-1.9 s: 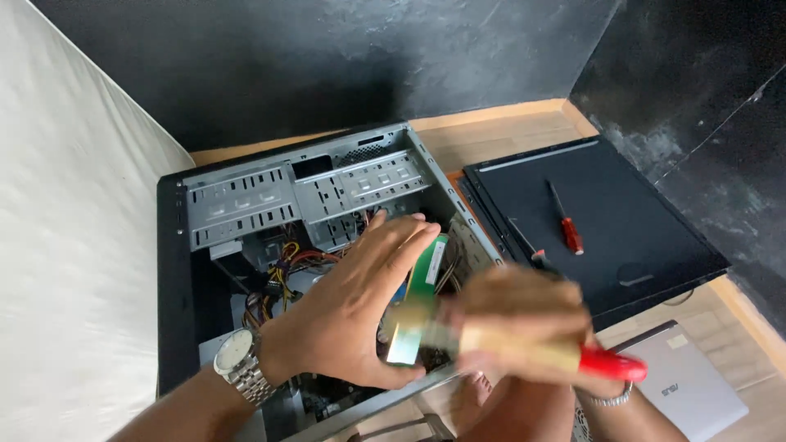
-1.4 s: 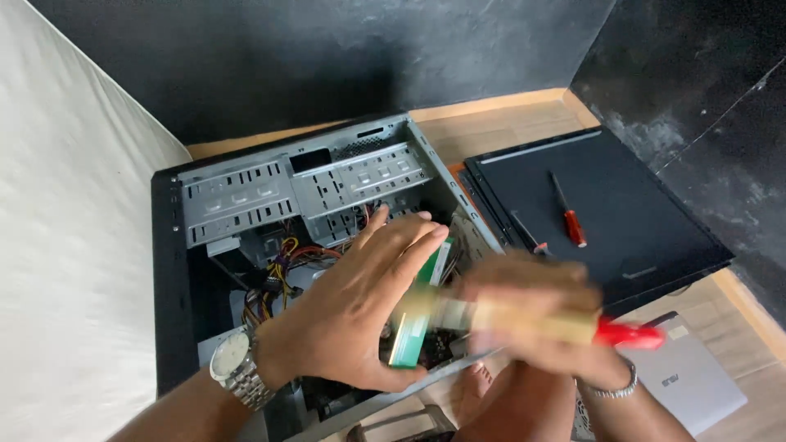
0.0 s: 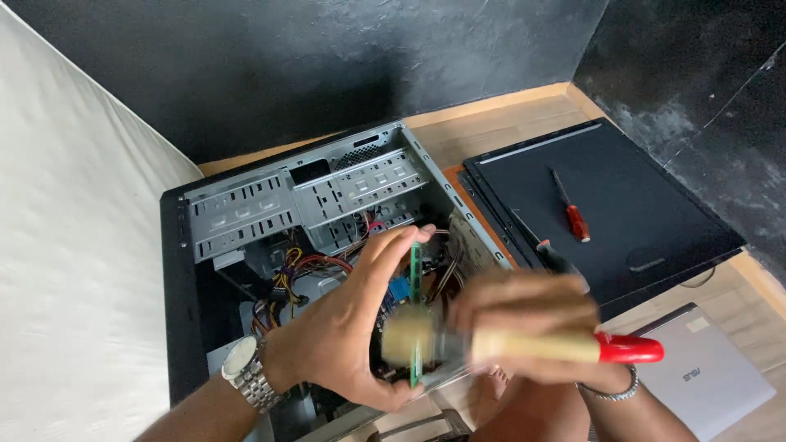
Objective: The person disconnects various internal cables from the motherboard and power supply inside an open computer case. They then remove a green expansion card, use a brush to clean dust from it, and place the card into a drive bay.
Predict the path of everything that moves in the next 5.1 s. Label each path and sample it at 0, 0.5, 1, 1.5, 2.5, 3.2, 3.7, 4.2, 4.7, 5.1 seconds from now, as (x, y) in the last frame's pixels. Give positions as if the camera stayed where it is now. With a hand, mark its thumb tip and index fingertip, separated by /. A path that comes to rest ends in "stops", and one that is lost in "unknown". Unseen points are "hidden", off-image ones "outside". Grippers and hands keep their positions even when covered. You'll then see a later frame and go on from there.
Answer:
wooden paintbrush with red handle tip: (522, 345) (530, 348) (525, 361) (486, 358) (486, 276) (546, 292) (508, 284) (499, 301) (620, 195) (619, 246)
green RAM stick: (416, 312) (422, 307) (424, 304) (412, 314) (419, 272) (387, 282) (398, 308) (404, 315) (396, 286) (370, 245)
left hand: (420, 402)/(416, 230) (417, 402)/(416, 229) (415, 399)/(421, 229) (421, 366)/(441, 244) (432, 360)/(396, 208) (410, 350)/(384, 197) (406, 364)/(421, 225) (412, 367)/(431, 232) (409, 361)/(427, 236) (394, 314)/(392, 209)
right hand: (482, 348)/(472, 336) (483, 364)/(477, 341) (479, 361)/(478, 366) (452, 345)/(445, 323) (428, 290)/(428, 285) (492, 324)/(461, 277) (444, 312)/(436, 295) (437, 317)/(432, 311) (603, 192)/(608, 185) (625, 253)/(623, 229)

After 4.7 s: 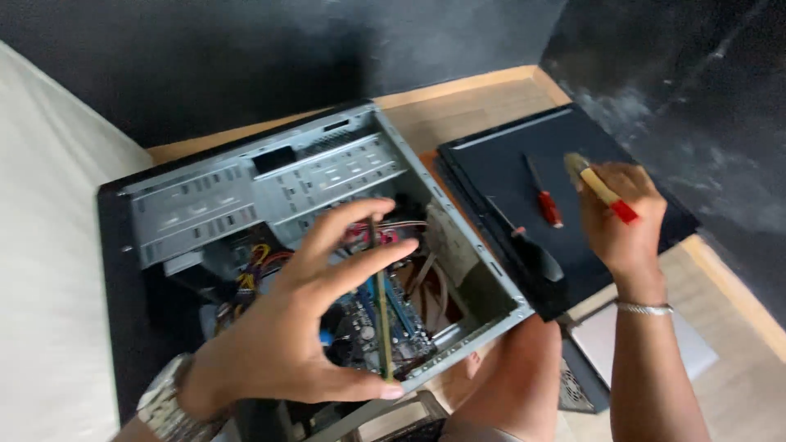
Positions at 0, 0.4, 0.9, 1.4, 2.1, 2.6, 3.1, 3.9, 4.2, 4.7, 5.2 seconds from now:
wooden paintbrush with red handle tip: (598, 187) (589, 233) (593, 234) (593, 234) (593, 234) (593, 234) (593, 234) (593, 234) (593, 234) (593, 234) (582, 252)
green RAM stick: (381, 301) (347, 251) (333, 255) (347, 297) (357, 324) (358, 324) (361, 313) hidden hidden (356, 176) (356, 176)
green RAM stick: hidden hidden hidden hidden (323, 306) (323, 306) (329, 296) (305, 201) (336, 175) (393, 291) (381, 289)
left hand: (398, 384)/(413, 243) (379, 330)/(372, 212) (329, 291)/(344, 185) (347, 300)/(326, 292) (299, 331)/(286, 322) (284, 331)/(273, 329) (305, 298)/(300, 301) (305, 220)/(307, 210) (340, 199)/(347, 190) (395, 334)/(408, 184) (387, 276)/(411, 192)
right hand: (580, 183)/(585, 176) (594, 240)/(593, 216) (366, 299)/(352, 226) (364, 276)/(343, 279) (377, 296)/(381, 299) (376, 293)/(380, 295) (379, 285)/(382, 288) (335, 192)/(338, 176) (367, 196)/(345, 188) (417, 257)/(424, 245) (586, 218)/(572, 197)

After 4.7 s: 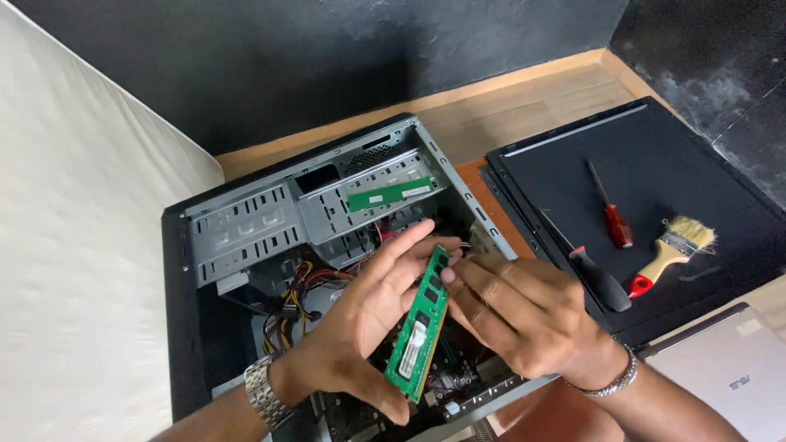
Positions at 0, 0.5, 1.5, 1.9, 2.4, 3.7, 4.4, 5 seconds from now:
wooden paintbrush with red handle tip: (669, 253) (652, 273) (521, 400) (535, 347) (527, 353) (531, 358) (529, 303) (523, 358)
green RAM stick: (420, 323) (404, 325) (438, 322) (417, 349) (425, 353) (423, 332) (397, 278) (393, 267)
left hand: (398, 403)/(433, 217) (388, 344)/(437, 225) (432, 430)/(446, 245) outside/(429, 244) (434, 433)/(447, 267) outside/(422, 248) (383, 336)/(401, 223) (386, 288)/(410, 243)
right hand: (442, 295)/(449, 282) (656, 239)/(637, 215) outside/(511, 409) (531, 386)/(493, 361) (469, 355)/(463, 326) (504, 381)/(494, 350) (499, 339)/(498, 306) (471, 355)/(463, 326)

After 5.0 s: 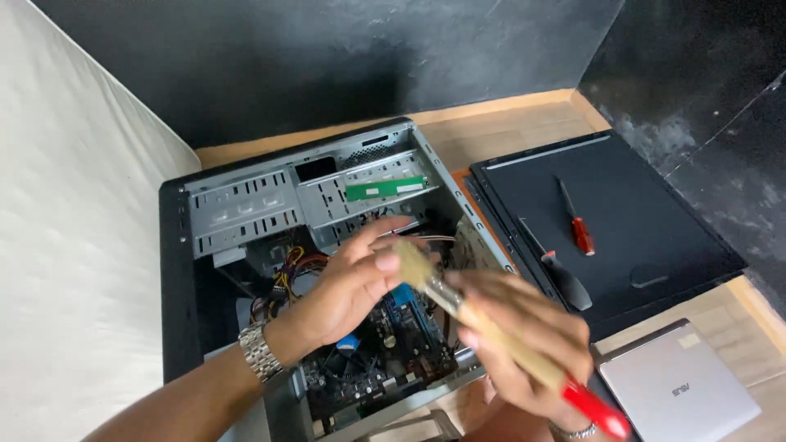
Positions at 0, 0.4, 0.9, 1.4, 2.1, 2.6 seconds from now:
wooden paintbrush with red handle tip: (504, 338) (500, 304) (517, 319) (517, 328) (578, 276) (610, 252)
green RAM stick: (391, 249) (390, 251) (403, 274) (413, 269) (393, 255) (352, 212)
left hand: (393, 257)/(413, 222) (391, 263)/(415, 218) (403, 292)/(425, 221) (405, 303)/(419, 215) (399, 296)/(397, 186) (399, 254)/(327, 147)
right hand: (470, 312)/(465, 285) (465, 295)/(458, 275) (474, 309)/(477, 283) (474, 309)/(479, 278) (540, 253)/(547, 241) (601, 248)/(598, 238)

